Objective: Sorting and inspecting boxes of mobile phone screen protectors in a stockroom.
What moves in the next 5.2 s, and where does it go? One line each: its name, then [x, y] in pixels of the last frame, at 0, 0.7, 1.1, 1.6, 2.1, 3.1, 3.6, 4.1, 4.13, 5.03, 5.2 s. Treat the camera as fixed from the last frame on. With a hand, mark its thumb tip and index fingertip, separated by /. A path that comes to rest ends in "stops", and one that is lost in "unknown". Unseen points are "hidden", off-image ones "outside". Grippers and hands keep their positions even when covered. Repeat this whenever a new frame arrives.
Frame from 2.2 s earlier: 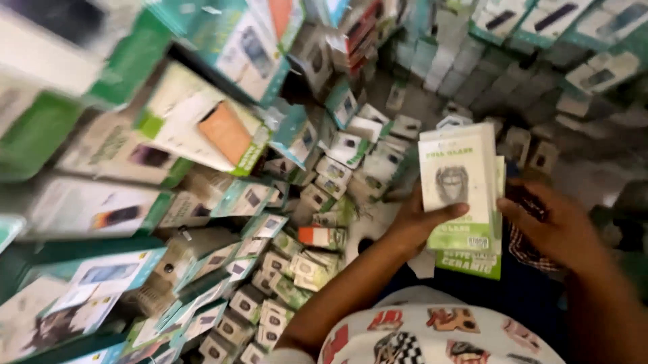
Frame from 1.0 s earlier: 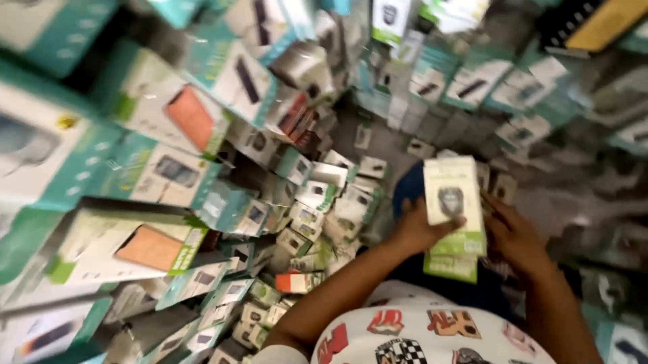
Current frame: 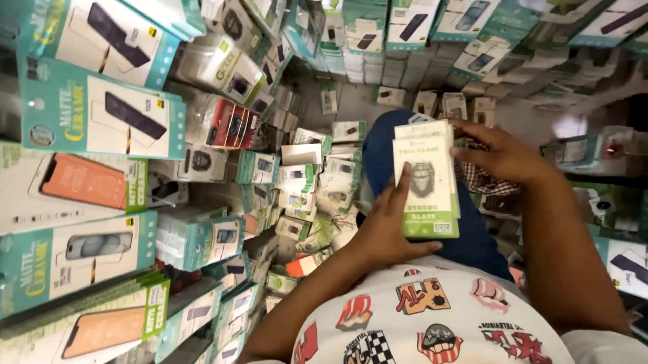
red and white checkered cloth: [484, 176] [491, 172] [497, 184] [505, 174] [503, 161] [528, 173] [366, 172] [369, 132] [373, 123] [402, 125] [325, 168]
white and green gorilla glass protector pack: [423, 183] [440, 184] [439, 187] [440, 184] [436, 184] [374, 168] [339, 138] [370, 175] [379, 172] [320, 149] [335, 133]
stack of white and green screen protector packs: [431, 183] [454, 166] [451, 172] [457, 172] [416, 245] stops
left hand: [434, 247]/[405, 164] [409, 213]/[379, 163] [410, 211]/[395, 173] [399, 205]/[382, 171] [419, 197]/[416, 212] [358, 180]/[354, 162] [310, 126]/[366, 108] [329, 158]/[364, 139] [336, 153]/[371, 142] [314, 148]/[318, 133] [275, 148]/[332, 122]
right hand: [461, 155]/[453, 125] [456, 153]/[444, 113] [458, 173]/[450, 149] [466, 165]/[450, 147] [490, 166]/[477, 149] [498, 136]/[492, 136] [359, 184]/[353, 159] [374, 162]/[357, 131] [375, 155]/[353, 125] [370, 145]/[379, 115] [333, 194]/[303, 174]

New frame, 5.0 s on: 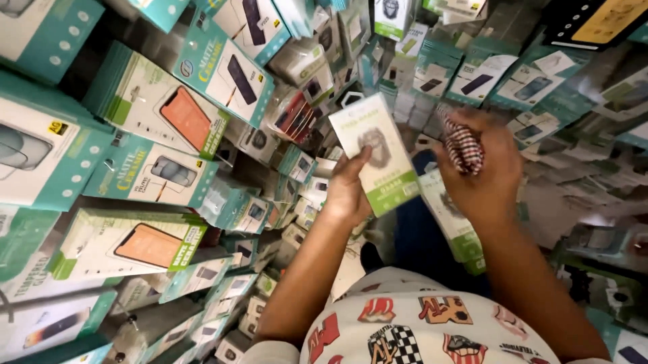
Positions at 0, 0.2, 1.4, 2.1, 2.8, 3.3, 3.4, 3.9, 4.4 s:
red and white checkered cloth: [463, 145] [381, 165] [450, 158] [469, 156] [513, 132] [417, 153] [447, 134] [383, 160] [301, 172]
white and green gorilla glass protector pack: [375, 154] [392, 144] [416, 197] [430, 183] [373, 174] [381, 167] [383, 165] [343, 165] [274, 162]
left hand: [371, 150]/[376, 141] [337, 141]/[391, 135] [429, 208]/[422, 176] [423, 200]/[430, 179] [376, 174]/[349, 161] [389, 184]/[390, 173] [389, 181]/[392, 170] [345, 167]/[330, 153] [281, 177]/[263, 171]
right hand: [429, 156]/[447, 130] [380, 191]/[361, 164] [483, 129]/[475, 137] [511, 107]/[486, 132] [483, 119]/[516, 108] [411, 150]/[407, 134] [432, 146]/[424, 127] [374, 164]/[358, 149] [304, 180]/[277, 166]

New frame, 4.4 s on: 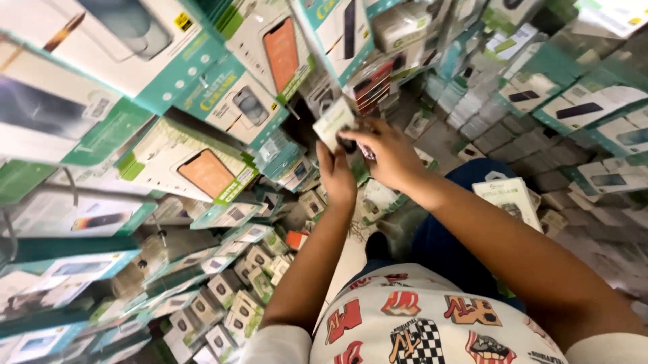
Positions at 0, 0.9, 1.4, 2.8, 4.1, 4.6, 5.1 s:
red and white checkered cloth: [364, 149] [357, 153] [572, 223] [609, 283] [468, 211] [472, 158] [451, 165]
white and green gorilla glass protector pack: [339, 129] [325, 110] stops
white and green gorilla glass protector pack: [508, 206] [508, 206] [508, 206] outside [547, 147] [483, 177] [455, 174]
left hand: [340, 146]/[321, 135] [330, 124]/[328, 136] [452, 212]/[449, 187] [474, 267]/[523, 227] [429, 143]/[492, 155] [427, 153]/[455, 170] [431, 161]/[453, 155]
right hand: [365, 157]/[343, 135] [364, 163]/[341, 141] [559, 208]/[548, 195] [575, 273]/[566, 255] [460, 209]/[459, 186] [455, 174]/[453, 139] [415, 184]/[448, 133]

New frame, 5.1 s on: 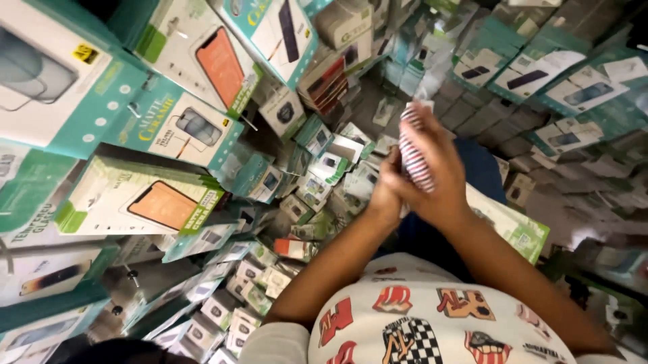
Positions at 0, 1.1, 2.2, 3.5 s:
red and white checkered cloth: [414, 150] [427, 148] [513, 126] [486, 194]
white and green gorilla glass protector pack: [410, 167] [407, 160] [385, 181] [412, 181]
left hand: [396, 147]/[418, 138] [385, 143]/[411, 139] [397, 182]/[387, 156] [404, 214]/[410, 173]
right hand: [383, 175]/[406, 118] [420, 157]/[427, 125] [558, 101]/[528, 92] [457, 184]/[471, 168]

